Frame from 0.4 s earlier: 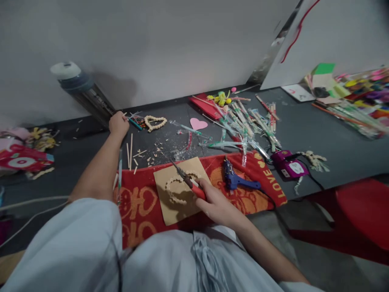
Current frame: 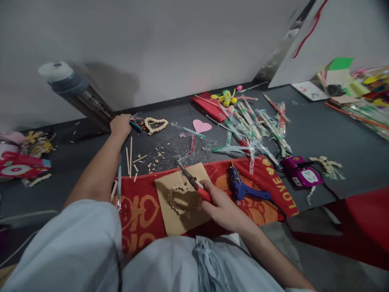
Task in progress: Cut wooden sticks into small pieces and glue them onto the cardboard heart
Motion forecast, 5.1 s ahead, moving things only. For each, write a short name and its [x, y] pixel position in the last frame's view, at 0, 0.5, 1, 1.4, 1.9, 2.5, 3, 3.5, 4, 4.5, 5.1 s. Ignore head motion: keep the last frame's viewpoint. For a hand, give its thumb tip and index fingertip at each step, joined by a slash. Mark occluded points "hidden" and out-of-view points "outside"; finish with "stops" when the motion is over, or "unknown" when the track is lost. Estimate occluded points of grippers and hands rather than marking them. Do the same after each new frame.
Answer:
red-handled metal snips: [194, 182] [193, 184] [196, 186] [199, 184] [199, 186] [193, 188] [189, 198] [200, 207] [196, 221] [197, 224] [195, 220]
short wooden stick piece: hidden hidden hidden hidden hidden hidden [177, 216] [173, 201] [175, 200] stops
left hand: [128, 123]/[131, 123] [128, 124]/[130, 125] [152, 132]/[147, 131] [157, 123]/[155, 123] [156, 131]/[154, 130] [169, 193]/[153, 197] [189, 221]/[171, 228] [174, 204]/[174, 212] [179, 201]/[179, 204] [178, 204]/[180, 201] [178, 203]/[177, 209]
right hand: [202, 203]/[195, 194] [201, 204]/[195, 195] [203, 205]/[197, 195] [207, 205]/[200, 196] [205, 206]/[200, 197] [197, 212]/[194, 193] [194, 216]/[192, 205] [209, 220]/[200, 215] [207, 235]/[199, 225] [210, 235]/[200, 229] [206, 248]/[200, 227]

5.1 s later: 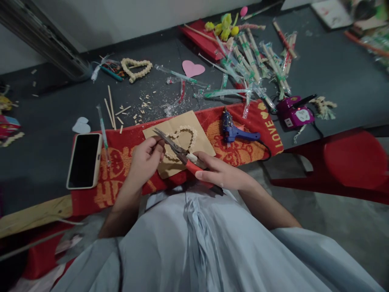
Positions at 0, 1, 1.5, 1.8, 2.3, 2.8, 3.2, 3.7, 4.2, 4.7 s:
red-handled metal snips: [183, 157] [185, 156] [185, 156] [187, 158] [187, 159] [186, 166] [185, 166] [183, 164] [183, 172] [181, 174]
short wooden stick piece: [160, 139] [161, 142] [160, 145] [162, 146] [162, 149] [159, 162] [159, 157] [160, 154] [157, 165] [157, 165]
left hand: [165, 143]/[164, 149] [166, 145]/[165, 145] [161, 149]/[164, 156] [165, 148]/[168, 155] [166, 150]/[168, 159] [166, 164]/[164, 165] [167, 159]/[164, 164] [161, 158]/[162, 163] [161, 165]/[163, 171] [164, 166]/[163, 172]
right hand: [192, 174]/[188, 164] [197, 176]/[198, 166] [200, 176]/[198, 165] [202, 178]/[197, 162] [201, 178]/[202, 168] [204, 185]/[196, 167] [202, 183]/[201, 173] [198, 183]/[196, 171] [200, 192]/[192, 172] [197, 191]/[196, 179]

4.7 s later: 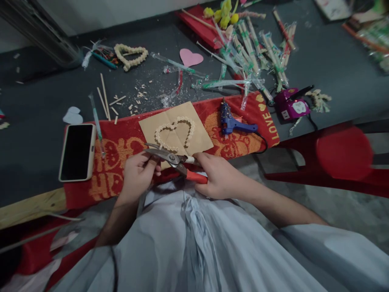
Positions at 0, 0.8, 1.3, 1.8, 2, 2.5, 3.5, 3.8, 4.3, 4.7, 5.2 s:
red-handled metal snips: [179, 165] [182, 162] [181, 158] [182, 158] [184, 159] [182, 160] [182, 161] [178, 153] [174, 147] [170, 147] [170, 150]
short wooden stick piece: [154, 155] [154, 157] [157, 150] [157, 151] [157, 152] [157, 151] [157, 152] [155, 143] [144, 136] [138, 144] [142, 143]
left hand: [161, 156]/[160, 163] [163, 163]/[160, 164] [164, 152]/[165, 157] [159, 153]/[164, 161] [161, 153]/[164, 160] [163, 151]/[165, 160] [165, 157]/[161, 160] [161, 145]/[160, 153] [151, 136]/[150, 146] [147, 152]/[143, 150] [147, 151]/[144, 150]
right hand: [195, 181]/[193, 169] [200, 182]/[193, 163] [199, 176]/[198, 166] [200, 176]/[193, 159] [203, 177]/[194, 159] [199, 176]/[196, 165] [199, 179]/[194, 165] [193, 172]/[193, 160] [185, 164]/[186, 156] [189, 165]/[179, 146] [187, 165]/[186, 154]

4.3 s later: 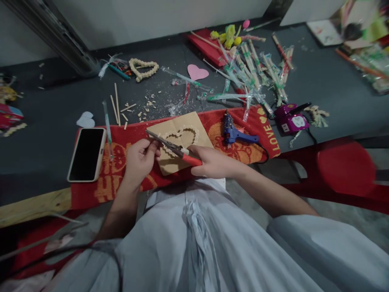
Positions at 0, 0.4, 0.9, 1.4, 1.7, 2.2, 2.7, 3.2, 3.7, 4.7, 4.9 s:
short wooden stick piece: [153, 141] [148, 149] [152, 148] [152, 150] [153, 147] stops
left hand: [160, 142]/[158, 151] [156, 156]/[153, 155] [156, 156]/[154, 155] [158, 158]/[151, 159] [157, 149]/[157, 154] [160, 149]/[157, 154] [155, 147]/[158, 153] [155, 147]/[157, 152] [158, 148]/[158, 152] [159, 148]/[159, 157] [158, 148]/[158, 161]
right hand: [190, 170]/[191, 162] [194, 171]/[185, 152] [193, 171]/[191, 161] [197, 173]/[189, 158] [197, 173]/[190, 158] [198, 173]/[190, 158] [198, 174]/[190, 160] [193, 173]/[191, 161] stops

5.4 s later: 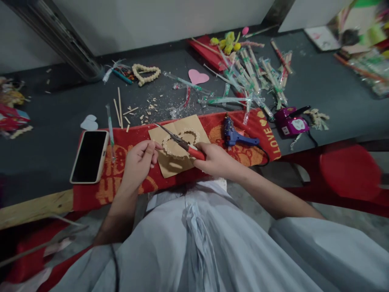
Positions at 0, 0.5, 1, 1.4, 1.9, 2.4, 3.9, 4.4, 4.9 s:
red-handled metal snips: [185, 146] [205, 146] [227, 150] [230, 150] [231, 148] [230, 148] [185, 137] [185, 144] [185, 152]
short wooden stick piece: hidden hidden hidden hidden hidden hidden [172, 150] [168, 148] [159, 136]
clear green chopstick wrapper: [227, 100] [227, 100] [230, 95] [233, 94] [236, 87] [237, 83] [225, 90] stops
left hand: [154, 143]/[160, 150] [165, 120]/[163, 134] [207, 92]/[207, 95] [208, 98]/[207, 100] [216, 97]/[214, 97] [215, 90]/[215, 89] [183, 151]/[183, 152] [179, 150]/[171, 157] [160, 138]/[165, 142]
right hand: [195, 162]/[198, 159] [213, 165]/[213, 162] [232, 171]/[227, 165] [234, 169]/[228, 163] [236, 169]/[231, 163] [236, 169]/[231, 163] [188, 157]/[188, 152] unknown

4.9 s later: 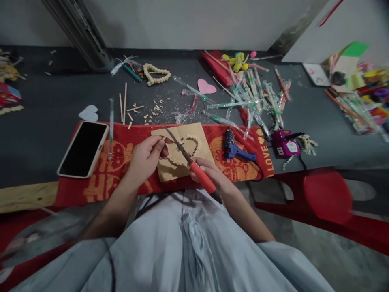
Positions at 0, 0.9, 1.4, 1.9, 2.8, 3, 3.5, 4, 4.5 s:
red-handled metal snips: [188, 158] [181, 165] [183, 165] [183, 165] [187, 163] stops
short wooden stick piece: [164, 139] [159, 144] [160, 144] [161, 145] [163, 144] stops
left hand: [165, 141]/[169, 145] [162, 149]/[164, 155] [163, 149]/[164, 153] [174, 147]/[167, 148] [165, 148]/[167, 150] [165, 148]/[166, 152] [165, 149]/[163, 153] [166, 149]/[165, 154] [165, 151]/[165, 158]
right hand: [195, 165]/[192, 170] [191, 172]/[187, 174] [191, 179]/[189, 174] [184, 190]/[184, 168] [196, 184]/[193, 174] stops

